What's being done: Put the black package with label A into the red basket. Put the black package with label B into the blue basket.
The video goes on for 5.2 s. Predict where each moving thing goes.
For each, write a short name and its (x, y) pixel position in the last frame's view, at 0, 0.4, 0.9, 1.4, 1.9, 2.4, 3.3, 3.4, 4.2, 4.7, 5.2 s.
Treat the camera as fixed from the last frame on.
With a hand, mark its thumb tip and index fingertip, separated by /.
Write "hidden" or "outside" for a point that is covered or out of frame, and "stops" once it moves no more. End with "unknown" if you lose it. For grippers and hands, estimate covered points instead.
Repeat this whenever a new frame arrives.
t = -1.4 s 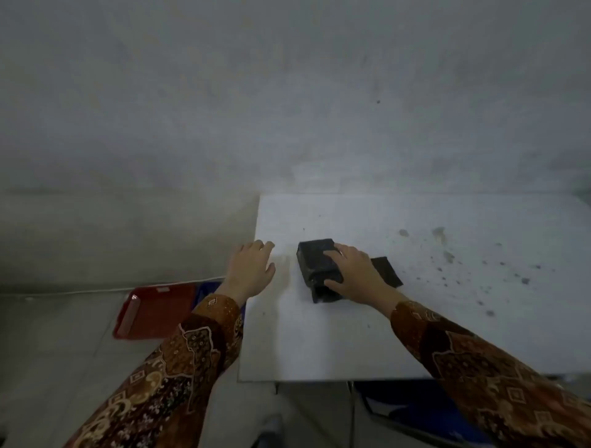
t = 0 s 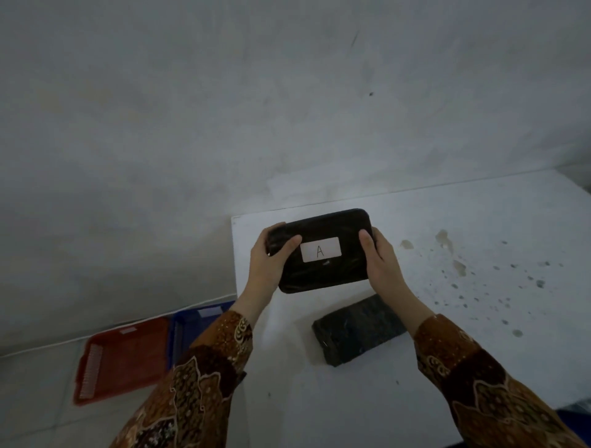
black package with label A: (321, 250) (285, 314) (88, 429) outside (106, 371) (128, 358) stops
long black package with label B: (362, 328) (362, 328) (362, 328) (362, 328) (362, 328) (362, 328) (362, 328) (362, 328) (362, 328) (366, 310) (357, 273)
left hand: (296, 236)/(287, 227) (256, 303)/(247, 296) (38, 442)/(31, 430) outside (92, 383)/(83, 374) (121, 370)/(111, 357) outside outside (333, 377)/(317, 327) (336, 339)/(329, 306) (310, 256)/(319, 263)
right hand: (360, 230)/(349, 234) (319, 283)/(310, 292) (134, 371)/(136, 374) (32, 380)/(47, 369) (123, 367)/(134, 355) (143, 361)/(143, 348) (41, 401)/(62, 382) (41, 413)/(65, 392) (403, 363)/(410, 322) (409, 320)/(409, 295) (407, 258)/(407, 260)

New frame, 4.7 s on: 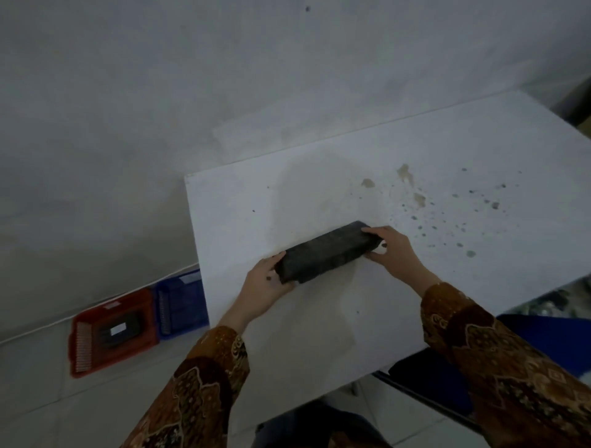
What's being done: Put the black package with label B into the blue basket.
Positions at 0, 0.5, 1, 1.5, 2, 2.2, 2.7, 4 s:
long black package with label B: (328, 252) (312, 216) (302, 237) (306, 247) (313, 273) (315, 285) (292, 288) (180, 326)
left hand: (295, 281)/(287, 252) (254, 202)/(268, 209) (262, 230)/(260, 227) (295, 241)/(269, 210) (302, 284)/(305, 243) (295, 277)/(306, 256) (239, 301)/(237, 288) (146, 337)/(141, 330)
right hand: (365, 255)/(365, 231) (353, 192)/(355, 195) (344, 223)/(343, 215) (309, 254)/(312, 233) (340, 258)/(348, 206) (350, 267)/(355, 212) (328, 285)/(350, 244) (186, 320)/(197, 305)

